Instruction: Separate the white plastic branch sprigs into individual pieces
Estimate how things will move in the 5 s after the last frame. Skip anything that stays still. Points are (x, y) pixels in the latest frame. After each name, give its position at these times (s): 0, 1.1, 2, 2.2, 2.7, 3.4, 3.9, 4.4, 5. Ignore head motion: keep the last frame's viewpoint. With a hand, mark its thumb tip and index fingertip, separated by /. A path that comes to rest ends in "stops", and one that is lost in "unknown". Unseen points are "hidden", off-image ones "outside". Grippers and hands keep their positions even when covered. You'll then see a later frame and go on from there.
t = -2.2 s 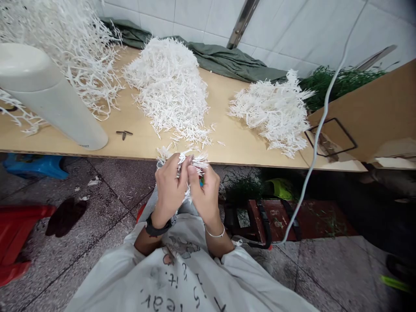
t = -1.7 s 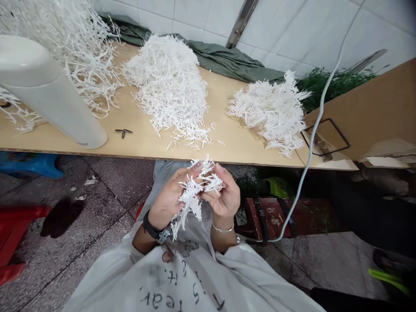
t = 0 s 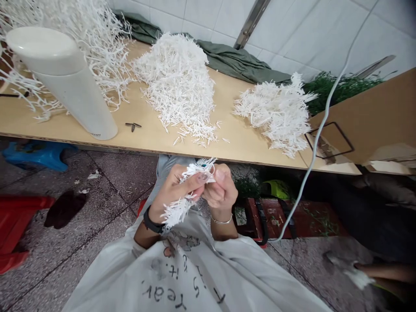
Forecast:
white plastic branch sprig: (187, 191) (194, 191) (191, 195) (185, 178) (195, 163) (194, 170) (174, 180) (196, 184) (201, 192)
left hand: (205, 170)/(193, 200) (208, 165)/(204, 190) (199, 160)/(192, 173) (195, 153)/(191, 169) (208, 166)/(208, 163) (215, 180)/(209, 177) (175, 189)/(170, 189) (204, 174)/(200, 198) (220, 190)/(215, 186)

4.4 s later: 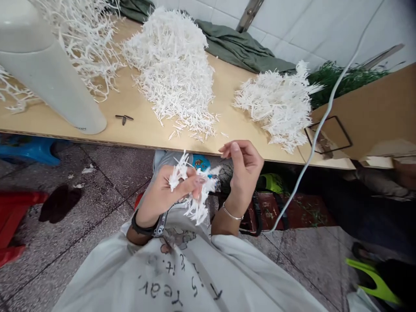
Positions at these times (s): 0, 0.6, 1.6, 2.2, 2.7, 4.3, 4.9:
white plastic branch sprig: (192, 185) (198, 193) (187, 208) (182, 172) (172, 185) hidden (126, 165)
left hand: (201, 176)/(196, 201) (218, 191)/(212, 187) (207, 188)/(206, 210) (197, 159)/(195, 175) (181, 158)/(178, 177) unknown
right hand: (233, 145)/(227, 150) (227, 178)/(221, 176) (332, 142)/(277, 140) (208, 158)/(198, 164) (288, 123)/(251, 125) (129, 175)/(127, 168) (125, 177)/(132, 180)

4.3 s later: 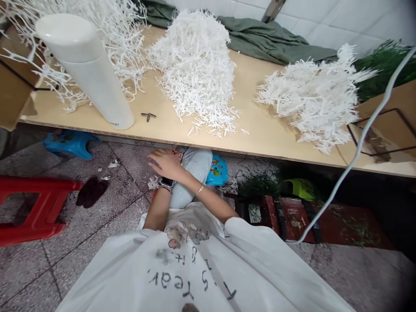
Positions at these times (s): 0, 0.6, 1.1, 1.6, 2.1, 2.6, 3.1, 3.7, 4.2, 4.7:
white plastic branch sprig: hidden (148, 159) (229, 160) (249, 171) (266, 178) (248, 162) (217, 169) (204, 160) (214, 158) (213, 167)
right hand: (150, 168)/(149, 161) (147, 170)/(153, 172) (239, 149)/(229, 151) (320, 146)/(291, 138) (380, 176)/(360, 166) (340, 152)/(331, 146) (265, 201)/(246, 171) (220, 173)/(210, 157) (235, 148)/(231, 152) unknown

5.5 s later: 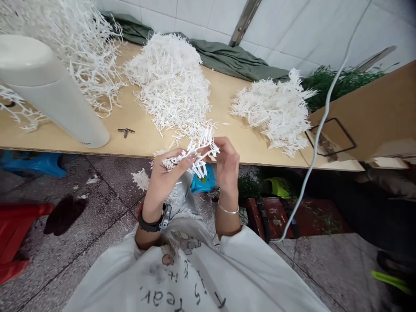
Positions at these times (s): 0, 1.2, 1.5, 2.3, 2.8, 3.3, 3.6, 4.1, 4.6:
white plastic branch sprig: (194, 156) (183, 184) (187, 166) (202, 200) (168, 169) (179, 164) (176, 165) (182, 175) (165, 182)
left hand: (192, 156)/(190, 160) (183, 173)/(174, 187) (193, 163)/(188, 170) (197, 199)/(197, 209) (174, 158)/(180, 170) (186, 157)/(190, 160) (182, 158)/(186, 164) (186, 160)/(180, 181) (158, 161)/(165, 177)
right hand: (223, 147)/(205, 144) (303, 135)/(263, 134) (219, 133)/(216, 137) (331, 168)/(292, 184) (222, 135)/(211, 143) (186, 168)/(187, 178) (180, 177)/(181, 170) (200, 176)/(202, 191) (275, 177)/(267, 187)

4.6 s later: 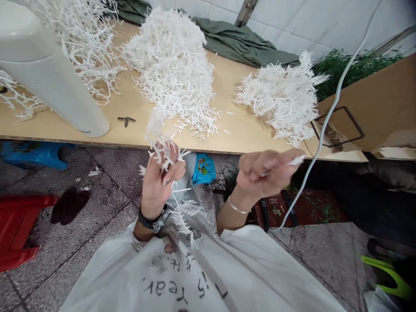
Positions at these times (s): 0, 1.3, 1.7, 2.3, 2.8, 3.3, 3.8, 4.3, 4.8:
white plastic branch sprig: (169, 169) (160, 151) (160, 157) (183, 160) (175, 150) (184, 169) (164, 186) (158, 149) (173, 145)
left hand: (162, 146)/(169, 164) (166, 146)/(158, 131) (177, 146)/(181, 140) (188, 154)/(195, 125) (179, 142)/(192, 152) (168, 142)/(166, 173) (129, 147)/(132, 177) (151, 133)/(177, 122) (175, 137)/(199, 130)
right hand: (287, 161)/(275, 173) (185, 198)/(181, 197) (216, 167)/(216, 166) (205, 165)/(199, 161) (187, 165)/(195, 154) (212, 154)/(209, 179) (287, 135)/(275, 152) (219, 117)/(218, 115) (181, 161)/(187, 165)

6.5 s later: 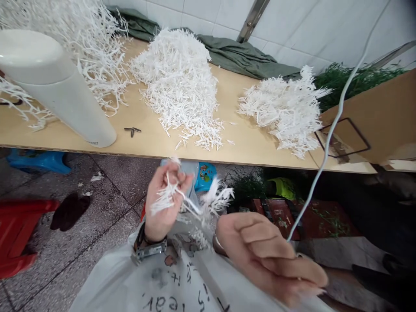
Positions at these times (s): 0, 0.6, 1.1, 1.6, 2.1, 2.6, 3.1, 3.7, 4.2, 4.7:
white plastic branch sprig: (185, 198) (175, 170) (195, 168) (210, 175) (226, 173) (199, 172) (185, 158) (204, 170) (207, 176) (208, 177)
left hand: (175, 163)/(179, 169) (153, 159)/(167, 131) (203, 164)/(197, 171) (224, 181)/(217, 190) (240, 178)/(227, 192) (214, 177)/(211, 194) (198, 158)/(194, 172) (215, 173)/(200, 185) (225, 178)/(207, 194) (218, 181)/(217, 186)
right hand: (291, 258)/(255, 249) (198, 182)/(200, 181) (226, 164)/(222, 181) (227, 159)/(234, 179) (262, 148)/(252, 173) (289, 114)/(279, 126) (194, 170)/(203, 167) (214, 174)/(218, 185) (227, 175)/(226, 193) (235, 156)/(232, 181)

